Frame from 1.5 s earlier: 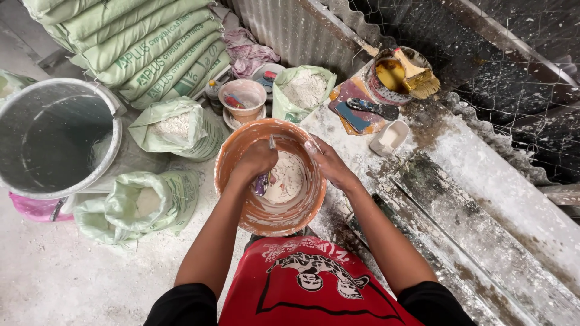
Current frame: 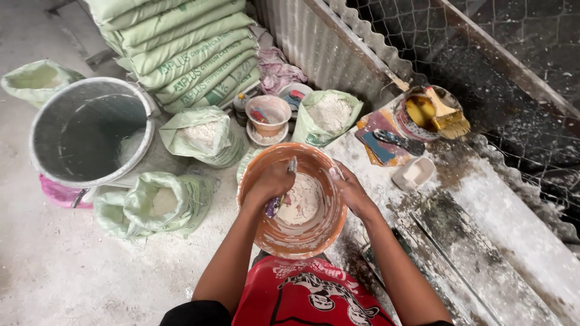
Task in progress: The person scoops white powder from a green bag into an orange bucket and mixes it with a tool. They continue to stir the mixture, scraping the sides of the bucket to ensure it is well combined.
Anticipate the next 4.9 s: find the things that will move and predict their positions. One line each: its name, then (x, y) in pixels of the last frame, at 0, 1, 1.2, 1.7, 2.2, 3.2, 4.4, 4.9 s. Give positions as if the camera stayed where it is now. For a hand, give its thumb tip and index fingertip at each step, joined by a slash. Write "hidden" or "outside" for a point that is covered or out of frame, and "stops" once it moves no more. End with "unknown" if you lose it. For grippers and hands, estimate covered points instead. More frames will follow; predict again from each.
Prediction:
purple-handled scraper: (280, 192) (296, 202) (294, 202) (280, 209) (303, 203) (299, 210) (310, 204) (306, 205)
left hand: (291, 173)/(296, 169) (312, 187)/(315, 181) (311, 186)/(313, 183) (311, 200)/(318, 186) (322, 198)/(320, 202) (323, 202)/(332, 187) (324, 200)/(327, 191) (315, 186)/(312, 173)
right hand: (332, 170)/(328, 161) (329, 171)/(329, 161) (328, 171)/(330, 161) (328, 167)/(320, 157) (327, 163)/(320, 152) (331, 162)/(328, 155) (342, 161)/(331, 157) (338, 163)/(333, 158)

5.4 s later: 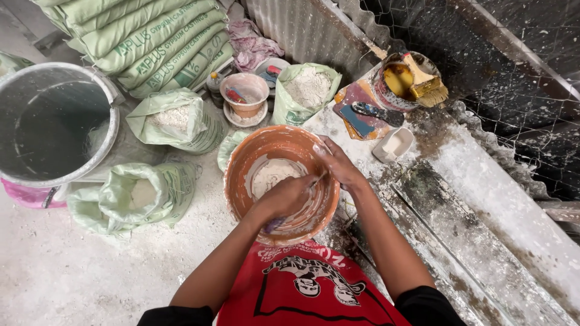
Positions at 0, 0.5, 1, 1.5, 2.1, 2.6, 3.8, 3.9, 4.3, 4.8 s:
orange plastic bucket: (282, 185) (306, 161) (308, 160) (300, 146) (296, 152) (298, 156) (300, 166) (300, 165) (291, 165) (296, 168)
purple-handled scraper: (290, 210) (309, 188) (305, 216) (326, 201) (286, 219) (311, 180) (307, 189) (307, 185) (329, 160) hidden
left hand: (305, 183)/(311, 171) (316, 188)/(316, 176) (319, 191)/(315, 190) (336, 176)/(332, 182) (306, 188)/(300, 186) (323, 160)/(319, 158) (325, 171)/(319, 160) (321, 165)/(316, 161) (328, 154)/(324, 150) (322, 159)/(316, 149)
right hand: (317, 149)/(313, 138) (341, 138)/(335, 117) (330, 134)/(324, 118) (324, 124)/(320, 106) (306, 122)/(299, 103) (304, 132)/(292, 113) (291, 138)/(281, 123) (290, 137)/(280, 122) (281, 137)/(271, 123) (278, 139)/(268, 127)

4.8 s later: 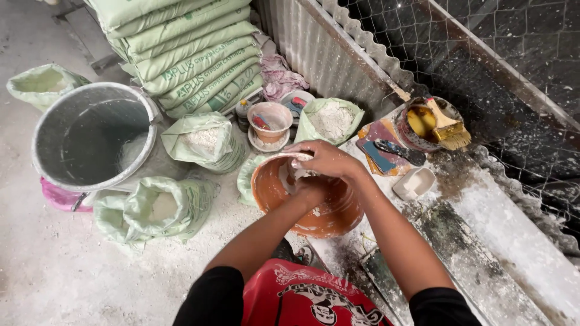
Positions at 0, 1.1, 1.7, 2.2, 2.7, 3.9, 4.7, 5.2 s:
orange plastic bucket: (307, 195) (298, 183) (294, 185) (293, 182) (287, 182) (343, 193) (331, 182) (336, 188)
purple-handled scraper: hidden (288, 171) (283, 169) (252, 173) hidden hidden hidden hidden
left hand: (333, 187)/(328, 177) (300, 189)/(299, 185) (308, 183)/(310, 174) (282, 168)/(284, 165) (277, 172)/(276, 172) (336, 214)/(332, 208) (330, 179)/(327, 184) (339, 180)/(340, 175)
right hand: (293, 165)/(284, 152) (294, 154)/(288, 140) (289, 154)/(284, 137) (289, 149)/(284, 135) (280, 146)/(279, 130) (359, 163)/(352, 151) (339, 145)/(334, 139) (334, 149)/(329, 142)

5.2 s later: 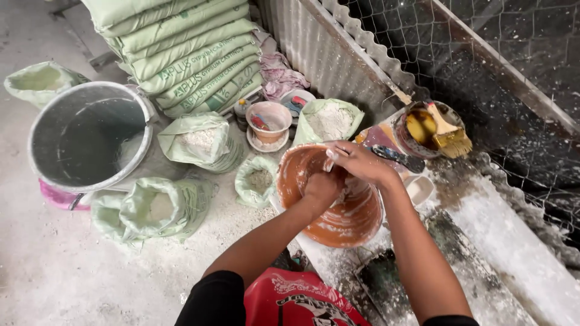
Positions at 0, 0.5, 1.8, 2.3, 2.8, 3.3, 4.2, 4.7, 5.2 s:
orange plastic bucket: (330, 195) (326, 195) (319, 197) (320, 203) (321, 200) (306, 187) (311, 198) (302, 206) (301, 209)
left hand: (336, 185)/(337, 180) (324, 202)/(323, 203) (327, 195)/(331, 186) (327, 203)/(326, 201) (330, 186)/(329, 183) (318, 194)/(313, 178) (324, 182)/(325, 178) (308, 181)/(311, 178) (307, 202)/(310, 203)
right hand: (329, 155)/(325, 147) (321, 154)/(318, 146) (322, 164)/(306, 150) (323, 172)/(306, 156) (312, 179)/(295, 166) (307, 154)/(297, 144) (305, 162)/(293, 155) (289, 168)/(278, 160) (289, 174)/(281, 163)

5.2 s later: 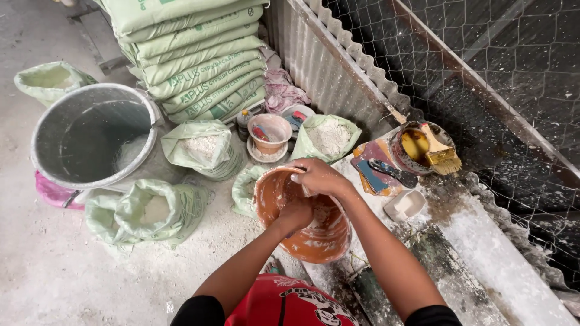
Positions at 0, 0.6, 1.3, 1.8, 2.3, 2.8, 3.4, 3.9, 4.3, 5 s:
orange plastic bucket: (303, 213) (343, 214) (343, 199) (337, 202) (334, 203) (333, 203) (337, 201) (335, 203) stops
purple-handled scraper: hidden (336, 208) (341, 211) (330, 232) (362, 219) hidden hidden hidden (340, 238) (325, 241)
left hand: (307, 209)/(309, 211) (334, 214)/(342, 200) (355, 199)/(353, 201) (355, 210)/(363, 196) (362, 194)/(361, 199) (342, 201)/(345, 196) (348, 203)/(348, 192) (349, 207)/(349, 199) (353, 217)/(354, 212) (336, 217)/(336, 215)
right hand: (295, 178)/(287, 168) (346, 173)/(347, 157) (366, 169)/(363, 149) (346, 169)/(337, 159) (335, 172)/(324, 162) (319, 161)/(319, 161) (312, 160)/(313, 161) (317, 162)/(316, 164) (308, 161)/(309, 162) (308, 165)/(307, 164)

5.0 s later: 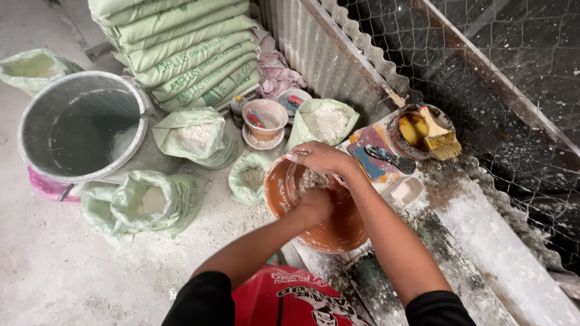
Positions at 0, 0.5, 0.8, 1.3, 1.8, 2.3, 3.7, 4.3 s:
purple-handled scraper: (313, 233) (303, 236) hidden hidden hidden hidden (321, 221) (318, 226)
left hand: (325, 209)/(324, 206) (326, 213)/(325, 214) (309, 201)/(309, 201) (314, 217)/(314, 216) (311, 214)/(310, 215) (309, 208)/(307, 210) (328, 203)/(323, 203) (342, 188)/(336, 189)
right hand: (290, 158)/(290, 157) (294, 156)/(295, 156) (296, 162)/(295, 158) (301, 157)/(302, 154) (292, 160)/(297, 155) (313, 171)/(303, 154) (359, 171)/(355, 151) (332, 179)/(325, 162)

